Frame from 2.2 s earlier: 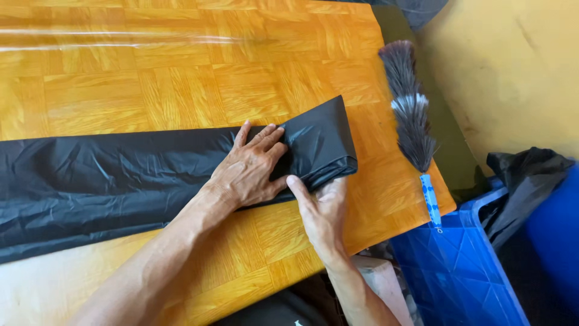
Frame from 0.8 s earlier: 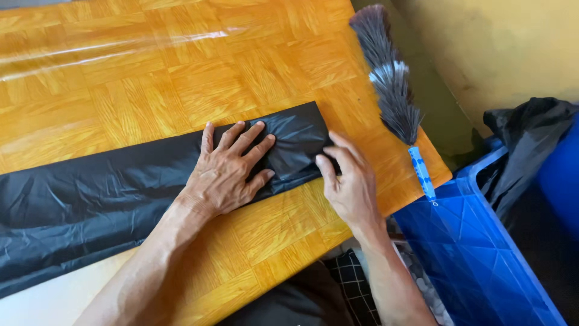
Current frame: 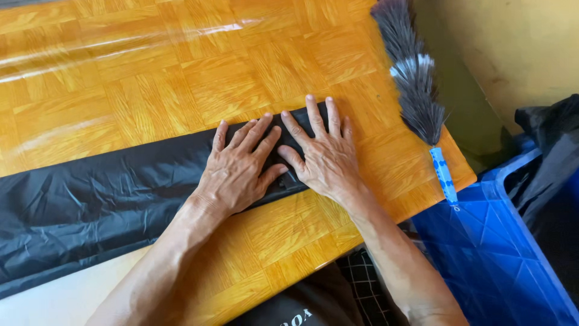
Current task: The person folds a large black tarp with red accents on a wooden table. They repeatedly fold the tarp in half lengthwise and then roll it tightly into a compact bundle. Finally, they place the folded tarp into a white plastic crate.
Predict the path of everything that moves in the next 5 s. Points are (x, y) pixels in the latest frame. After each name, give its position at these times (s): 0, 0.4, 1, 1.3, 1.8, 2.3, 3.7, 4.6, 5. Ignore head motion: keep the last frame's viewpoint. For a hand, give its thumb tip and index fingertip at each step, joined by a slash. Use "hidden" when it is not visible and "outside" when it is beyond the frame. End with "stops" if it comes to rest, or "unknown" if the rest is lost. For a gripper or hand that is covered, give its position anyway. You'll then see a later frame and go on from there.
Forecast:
black tarp with red accents: (154, 190) (151, 192) (147, 192) (140, 196) (135, 197) (154, 193) (159, 188) (138, 198) (107, 208)
left hand: (284, 168)/(278, 131) (286, 176)/(276, 132) (282, 177)/(271, 134) (276, 178)/(268, 139) (280, 156)/(264, 130) (286, 169)/(289, 133) (290, 173)/(285, 135) (280, 173)/(271, 146) (265, 162)/(266, 151)
right hand: (282, 149)/(282, 114) (282, 151)/(297, 104) (346, 131)/(357, 114) (288, 171)/(311, 146) (287, 176)/(288, 163) (360, 151)/(373, 120) (294, 146)/(311, 108) (268, 176)/(299, 151) (278, 191)/(275, 158)

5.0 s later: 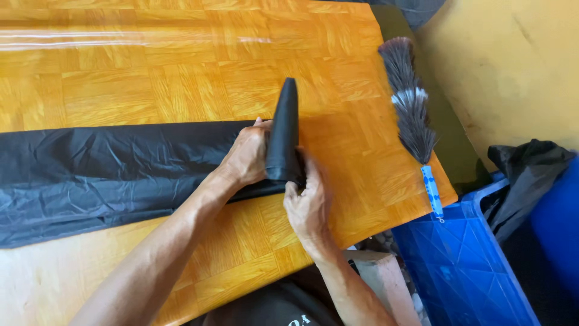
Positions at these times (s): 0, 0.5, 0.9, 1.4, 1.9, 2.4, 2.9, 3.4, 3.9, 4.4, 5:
black tarp with red accents: (140, 172) (126, 170) (121, 171) (127, 171) (142, 159) (163, 151) (173, 146) (171, 148) (174, 153) (176, 154) (165, 152)
left hand: (286, 154)/(287, 145) (264, 127)/(217, 87) (237, 143)/(228, 106) (233, 137)/(211, 108) (250, 165)/(230, 118) (257, 166)/(241, 124) (219, 144)/(179, 98) (223, 166)/(187, 115) (224, 170)/(147, 120) (222, 158)/(189, 108) (263, 163)/(258, 109)
right hand: (295, 180)/(299, 149) (289, 175)/(273, 152) (267, 177)/(273, 130) (242, 142)/(250, 108) (247, 138)/(251, 100) (243, 129)/(247, 93) (244, 130)/(248, 96) (242, 129)/(243, 95) (240, 135)/(240, 98) (240, 137)/(242, 98) (290, 110)/(290, 94)

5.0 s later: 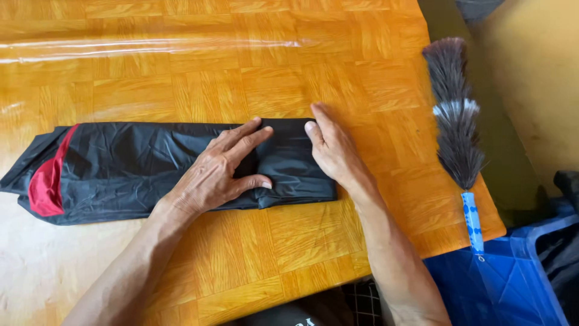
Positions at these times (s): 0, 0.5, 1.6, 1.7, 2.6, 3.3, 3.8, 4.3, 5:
black tarp with red accents: (176, 168) (176, 169) (175, 171) (175, 171) (164, 171) (171, 172) (178, 172) (183, 165) (195, 158)
left hand: (272, 184)/(271, 127) (269, 195)/(270, 139) (266, 170)/(269, 139) (269, 176)/(270, 140) (271, 192)/(268, 138) (267, 193)/(253, 140) (154, 208)/(118, 234) (149, 175)/(83, 190) (152, 155)/(118, 156)
right hand: (309, 124)/(312, 106) (278, 143)/(299, 115) (277, 159)/(301, 123) (274, 162)/(298, 124) (282, 172)/(311, 119) (257, 142)/(247, 117) (253, 142)/(252, 119) (256, 140)/(257, 115) (256, 140)/(260, 115)

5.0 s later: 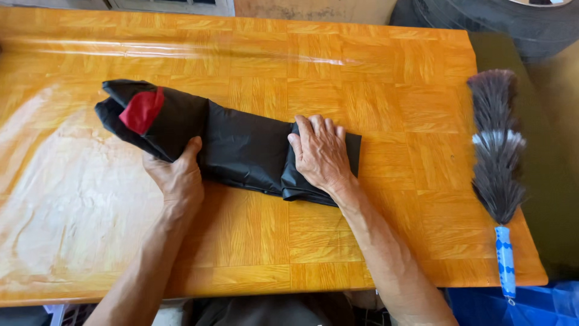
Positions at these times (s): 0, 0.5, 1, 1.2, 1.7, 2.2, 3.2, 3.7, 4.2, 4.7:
black tarp with red accents: (235, 145) (273, 155) (277, 156) (279, 157) (281, 156) (279, 158) (278, 157) (278, 158) (280, 157) (302, 168)
left hand: (202, 137)/(177, 133) (202, 172)/(212, 150) (219, 166)/(248, 147) (210, 173)/(256, 148) (265, 157)/(260, 139) (276, 173)/(282, 149) (284, 165)/(287, 129) (287, 174)/(290, 130) (287, 171)/(297, 133) (304, 181)/(316, 146)
right hand: (289, 138)/(297, 117) (287, 137)/(296, 121) (290, 138)/(294, 121) (292, 140)/(295, 124) (294, 140)/(296, 126) (295, 133)/(297, 123) (293, 134)/(292, 116) (296, 139)/(294, 124) (325, 151)/(357, 117) (381, 155)/(349, 154)

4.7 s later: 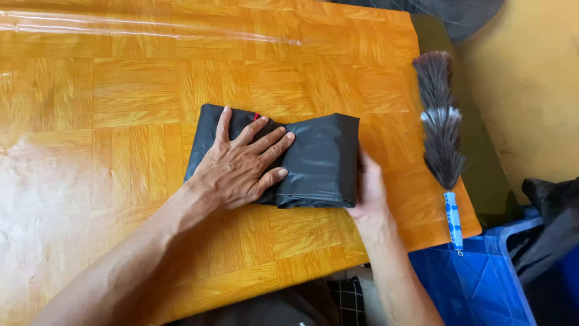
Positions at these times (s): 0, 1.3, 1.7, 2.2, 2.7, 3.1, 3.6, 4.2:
black tarp with red accents: (279, 158) (250, 153) (237, 154) (217, 156) (223, 145) (238, 125) (240, 129) (220, 135)
left hand: (286, 173)/(294, 134) (227, 162)/(228, 137) (225, 192)/(230, 159) (206, 189)/(159, 103) (220, 130)/(202, 100) (212, 143)/(196, 94) (240, 145)/(203, 116) (224, 144)/(201, 128)
right hand: (355, 139)/(323, 139) (276, 117)/(271, 95) (263, 115)/(258, 91) (225, 119)/(230, 98) (231, 107)/(276, 62) (245, 145)/(260, 101) (243, 152)/(280, 110) (178, 162)/(188, 119)

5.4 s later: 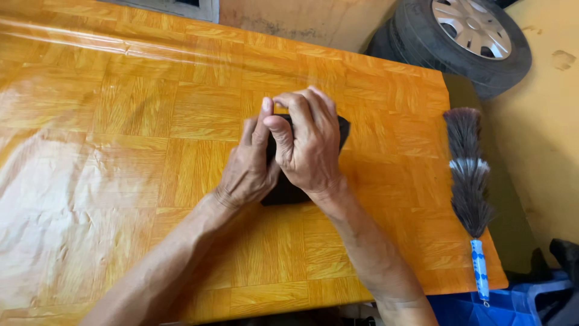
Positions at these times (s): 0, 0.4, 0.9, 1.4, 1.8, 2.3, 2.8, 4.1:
black tarp with red accents: (294, 158) (259, 142) (255, 122) (246, 107) (227, 90) (246, 94) (225, 89) (242, 103)
left hand: (282, 148)/(267, 100) (249, 111)/(249, 87) (211, 102)/(206, 88) (201, 102)/(195, 96) (175, 101)/(154, 86) (197, 98)/(174, 71) (174, 101)/(166, 89) (219, 105)/(181, 72)
right hand: (267, 123)/(273, 103) (254, 135)/(261, 105) (310, 120)/(304, 96) (278, 138)/(295, 128) (232, 164)/(244, 155) (239, 159)/(241, 163) (234, 152)/(260, 143) (288, 126)/(296, 103)

